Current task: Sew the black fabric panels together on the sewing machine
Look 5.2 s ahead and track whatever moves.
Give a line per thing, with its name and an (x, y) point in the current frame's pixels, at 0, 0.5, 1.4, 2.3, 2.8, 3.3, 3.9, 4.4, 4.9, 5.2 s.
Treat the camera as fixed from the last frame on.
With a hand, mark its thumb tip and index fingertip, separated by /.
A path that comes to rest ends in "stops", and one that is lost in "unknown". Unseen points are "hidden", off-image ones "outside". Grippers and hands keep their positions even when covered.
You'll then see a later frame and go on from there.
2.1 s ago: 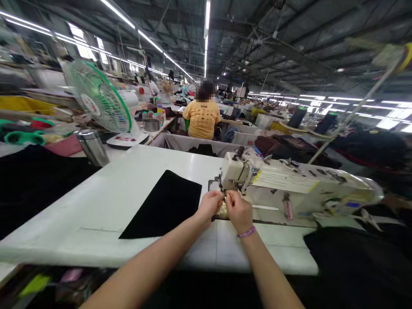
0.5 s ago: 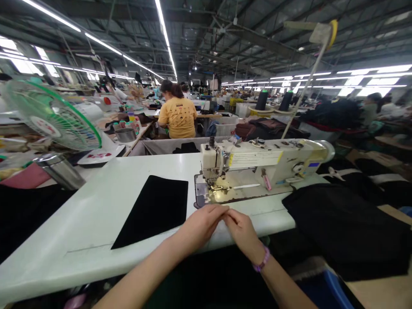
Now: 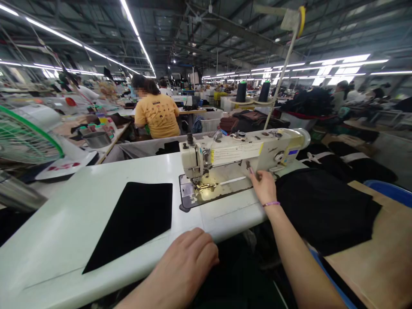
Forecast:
pink thread snips: (252, 173) (259, 194) (224, 224) (230, 200) (231, 200) (232, 200) (212, 183) (208, 187) stops
right hand: (249, 175)/(251, 177) (254, 192)/(255, 194) (223, 224)/(219, 227) (226, 198)/(227, 197) (226, 200)/(229, 198) (227, 200)/(229, 199) (210, 184)/(208, 187) stops

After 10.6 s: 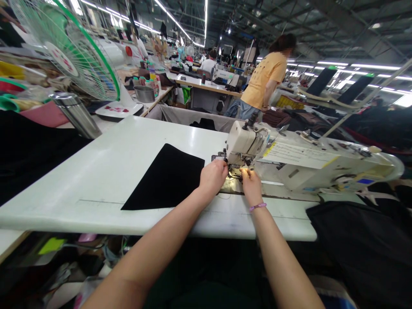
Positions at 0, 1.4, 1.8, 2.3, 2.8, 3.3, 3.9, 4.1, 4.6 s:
pink thread snips: (244, 174) (296, 227) (280, 215) (243, 223) (250, 220) (243, 221) (255, 215) (258, 218) (264, 204)
left hand: (225, 167)/(226, 169) (251, 237)/(250, 247) (259, 292)/(249, 291) (253, 215)/(247, 220) (254, 218)/(246, 225) (252, 214)/(245, 220) (253, 217)/(246, 225) (252, 219)/(247, 224) (250, 217)/(242, 225)
right hand: (241, 169)/(239, 172) (273, 220)/(273, 226) (277, 209)/(265, 202) (253, 216)/(246, 215) (259, 210)/(250, 215) (250, 212)/(244, 213) (252, 211)/(246, 212) (250, 212)/(246, 218) (260, 198)/(259, 203)

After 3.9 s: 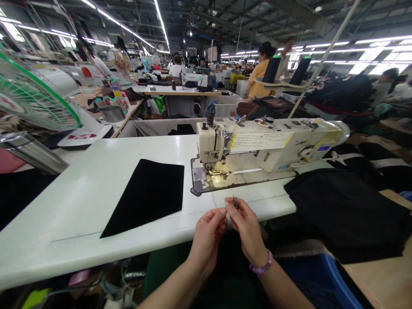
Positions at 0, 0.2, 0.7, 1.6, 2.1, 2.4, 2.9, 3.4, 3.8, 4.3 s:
pink thread snips: (236, 207) (239, 208) (245, 194) (250, 191) stops
left hand: (228, 210)/(226, 218) (228, 211)/(228, 217) (226, 211)/(223, 220) (197, 172)/(199, 177) stops
right hand: (229, 204)/(227, 206) (227, 205)/(228, 212) (237, 190)/(239, 195) (217, 169)/(212, 171) (211, 169)/(213, 174) stops

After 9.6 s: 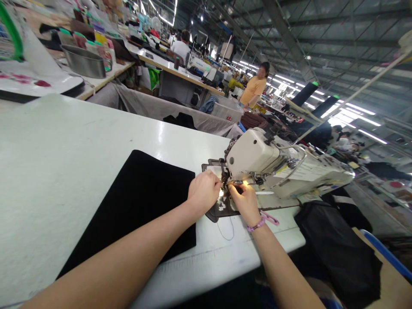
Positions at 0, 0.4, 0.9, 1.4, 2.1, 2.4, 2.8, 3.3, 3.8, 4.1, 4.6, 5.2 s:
black fabric panel: (136, 210) (136, 210) (136, 210) (136, 210) (136, 210) (136, 210) (136, 210) (148, 207) (186, 264) (184, 257) (196, 238) (196, 238)
left hand: (218, 182)/(219, 190) (218, 183)/(218, 190) (217, 182)/(217, 190) (218, 182)/(218, 190) (216, 184)/(218, 190) (217, 185)/(219, 191) (210, 184)/(215, 187) (195, 212)/(195, 192) (226, 239)/(228, 216) (223, 228)/(225, 209) (228, 210)/(228, 195) (227, 211)/(229, 196)
right hand: (230, 185)/(228, 189) (228, 186)/(226, 187) (227, 186)/(225, 187) (228, 186)/(225, 187) (251, 175)/(251, 185) (286, 199)/(286, 204) (315, 221)/(315, 222) (302, 222)/(304, 210) (253, 305)/(243, 297) (250, 299)/(236, 296) (261, 274)/(250, 270) (260, 273)/(251, 272)

